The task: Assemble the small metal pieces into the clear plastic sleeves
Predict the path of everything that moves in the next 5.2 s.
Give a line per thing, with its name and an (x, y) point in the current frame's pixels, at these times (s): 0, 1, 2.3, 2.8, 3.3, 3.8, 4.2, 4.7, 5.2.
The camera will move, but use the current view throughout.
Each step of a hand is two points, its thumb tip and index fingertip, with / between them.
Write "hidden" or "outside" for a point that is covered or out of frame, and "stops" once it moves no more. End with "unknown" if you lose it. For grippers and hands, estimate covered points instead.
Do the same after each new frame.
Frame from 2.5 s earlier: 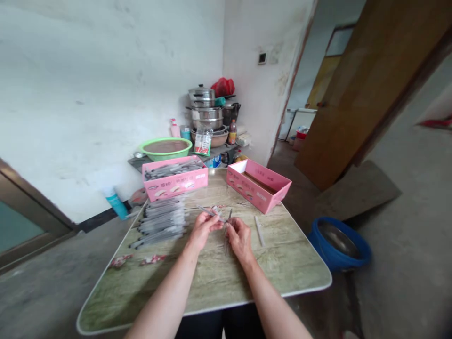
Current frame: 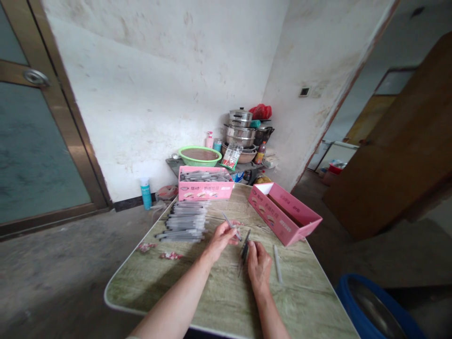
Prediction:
translucent gray pen: (232, 227) (224, 217) (259, 231) (263, 233) (243, 236) (234, 235) (235, 237) stops
small translucent end cap: hidden hidden hidden (227, 227) (222, 218) (224, 218) (226, 221) stops
left hand: (237, 229)/(238, 225) (227, 220)/(227, 214) (229, 227)/(233, 222) (226, 235)/(229, 234) (226, 220)/(225, 218) (224, 218)/(224, 216) (227, 220)/(226, 218) (228, 221)/(227, 218) (231, 221)/(230, 218)
right hand: (251, 243)/(247, 252) (253, 244)/(249, 251) (258, 244)/(252, 248) (261, 243)/(255, 249) (246, 246)/(242, 248) (243, 249)/(239, 248) (243, 249)/(239, 249) (238, 251)/(236, 255) (239, 250)/(236, 259)

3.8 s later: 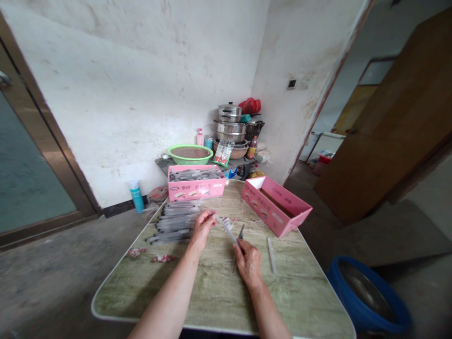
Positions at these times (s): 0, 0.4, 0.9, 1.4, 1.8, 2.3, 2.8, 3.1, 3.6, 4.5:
right hand: (236, 244)/(233, 243) (236, 245)/(233, 245) (232, 247)/(230, 251) (232, 246)/(230, 255) (232, 245)/(230, 254) (231, 246)/(230, 253) (232, 248)/(229, 250) (231, 247)/(230, 252) (234, 243)/(233, 258) (263, 237)/(252, 239)

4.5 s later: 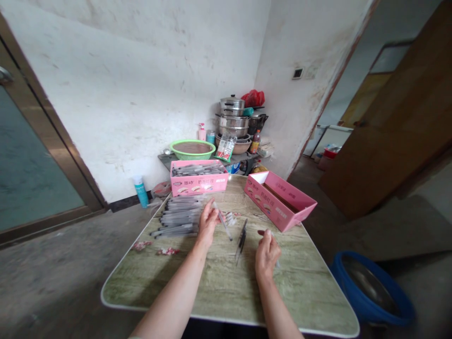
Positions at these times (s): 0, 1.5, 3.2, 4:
left hand: (220, 210)/(217, 201) (191, 208)/(199, 204) (195, 166)/(196, 168) (196, 166)/(198, 166)
right hand: (266, 232)/(256, 234) (266, 232)/(255, 235) (253, 234)/(243, 243) (250, 235)/(243, 245)

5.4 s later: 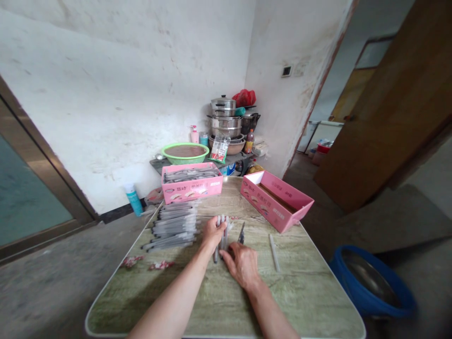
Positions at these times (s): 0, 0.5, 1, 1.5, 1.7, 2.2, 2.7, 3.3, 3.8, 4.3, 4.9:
translucent pen barrel: (227, 235) (232, 228) (227, 224) (225, 228) stops
gray pen with dark tip: (217, 240) (210, 245) (206, 258) stops
gray pen with dark tip: (222, 236) (217, 226) (219, 243) stops
left hand: (229, 223)/(227, 223) (223, 226)/(222, 214) (224, 215)/(226, 217) (221, 214)/(222, 216) (221, 214)/(222, 217) (221, 214)/(222, 216) (221, 214)/(222, 216) (221, 214)/(222, 217) (221, 214)/(222, 217) (222, 215)/(222, 218) (218, 213)/(219, 216)
right hand: (225, 250)/(229, 253) (237, 243)/(237, 248) (239, 240)/(236, 247) (236, 242)/(233, 250) (233, 243)/(233, 249) (234, 243)/(233, 247) (233, 244)/(232, 249) (233, 244)/(232, 247) (232, 244)/(233, 247) (232, 244)/(234, 248) (233, 248)/(233, 252)

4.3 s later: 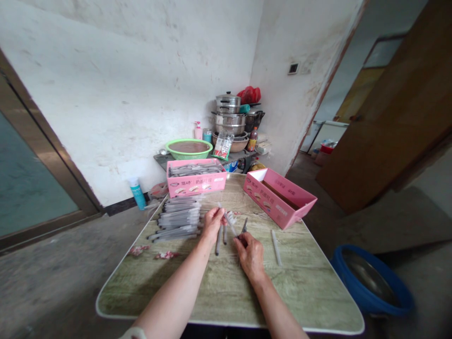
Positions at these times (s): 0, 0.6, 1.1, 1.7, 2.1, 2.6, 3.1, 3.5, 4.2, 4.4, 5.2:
translucent pen barrel: (229, 222) (226, 220) (226, 220) (229, 221) (239, 225) (237, 228) (237, 228) (238, 228) (239, 232) (239, 234) (261, 239)
left hand: (226, 209)/(226, 212) (223, 207)/(223, 210) (219, 205)/(220, 207) (221, 204)/(225, 204) (237, 215)/(242, 215) (234, 212)/(236, 217) (234, 212)/(236, 218) (236, 212)/(238, 217) (237, 215)/(237, 220) (236, 214)/(236, 219) (233, 214)/(231, 222)
right hand: (236, 237)/(237, 241) (236, 241)/(236, 246) (239, 240)/(238, 244) (246, 238)/(244, 245) (243, 236)/(238, 244) (241, 237)/(238, 243) (241, 236)/(239, 244) (242, 234)/(237, 244) (240, 236)/(239, 242) (241, 236)/(239, 242) (260, 236)/(260, 242)

